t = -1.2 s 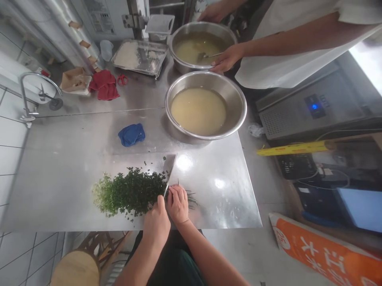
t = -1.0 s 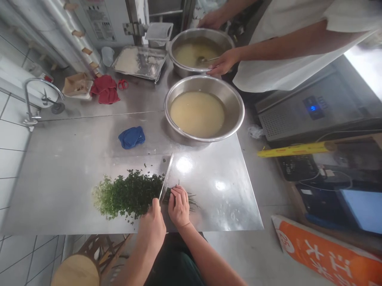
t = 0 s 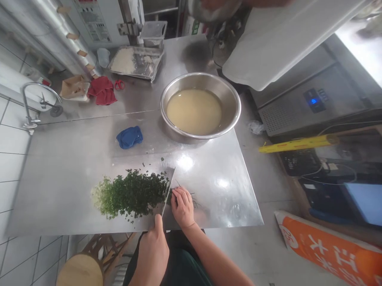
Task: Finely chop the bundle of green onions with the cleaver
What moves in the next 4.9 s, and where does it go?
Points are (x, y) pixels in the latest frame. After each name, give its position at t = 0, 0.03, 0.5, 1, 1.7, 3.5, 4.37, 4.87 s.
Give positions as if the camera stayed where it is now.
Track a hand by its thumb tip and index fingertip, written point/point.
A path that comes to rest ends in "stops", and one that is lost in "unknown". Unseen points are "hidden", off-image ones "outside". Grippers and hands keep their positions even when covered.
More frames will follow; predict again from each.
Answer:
steel cleaver: (169, 191) (169, 191) (171, 184) (172, 173) (176, 178) (186, 186) (186, 187) (189, 184)
left hand: (155, 229)/(159, 218) (155, 230)/(160, 218) (158, 218)/(162, 212) (163, 207)/(165, 202) (165, 211)/(168, 207) (171, 216)/(175, 210) (171, 219)/(175, 217) (175, 216)/(178, 214)
right hand: (174, 196)/(171, 191) (174, 196)/(171, 192) (175, 198)/(174, 192) (176, 199)/(175, 194) (178, 202)/(177, 196) (182, 207)/(180, 202) (186, 212)/(185, 207) (186, 212)/(185, 208)

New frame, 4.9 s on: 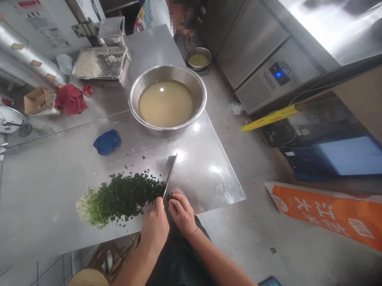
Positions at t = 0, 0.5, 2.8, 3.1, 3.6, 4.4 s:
steel cleaver: (170, 176) hidden (181, 184) (180, 184) (181, 178) (184, 193)
right hand: (173, 202)/(170, 199) (174, 204)/(171, 200) (179, 203)/(175, 199) (180, 205)/(181, 199) (182, 205)/(181, 200) (186, 207)/(186, 204)

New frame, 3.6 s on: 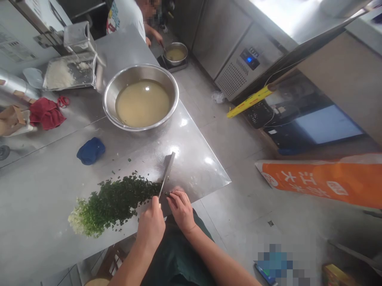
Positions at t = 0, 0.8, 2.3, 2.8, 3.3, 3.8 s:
steel cleaver: (167, 174) (171, 188) (99, 193) (129, 204) (102, 222) (91, 231)
bundle of green onions: (116, 203) (118, 202) (87, 220) (91, 214) (71, 222) (67, 221)
left hand: (158, 206)/(161, 205) (158, 219)/(163, 215) (96, 221)/(96, 210) (118, 239)/(125, 220) (80, 258)/(89, 251) (80, 274)/outside

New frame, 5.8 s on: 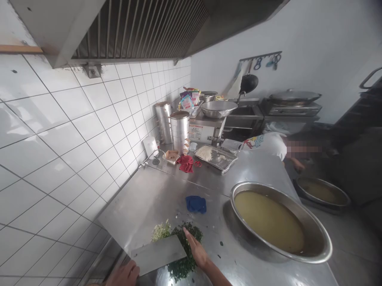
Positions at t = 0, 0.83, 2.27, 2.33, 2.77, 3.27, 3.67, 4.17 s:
steel cleaver: (159, 254) hidden (166, 240) (173, 240) (187, 267) (174, 276) (171, 269) (170, 261)
bundle of green onions: (178, 246) (181, 249) (175, 248) (175, 251) (175, 240) (174, 241) (174, 237) (174, 249)
right hand: (185, 233)/(179, 231) (199, 245)/(184, 247) (185, 252)/(188, 236) (188, 258)/(190, 240) (162, 285)/(151, 262) (170, 265)/(169, 248) (179, 256)/(177, 243) (210, 237)/(196, 233)

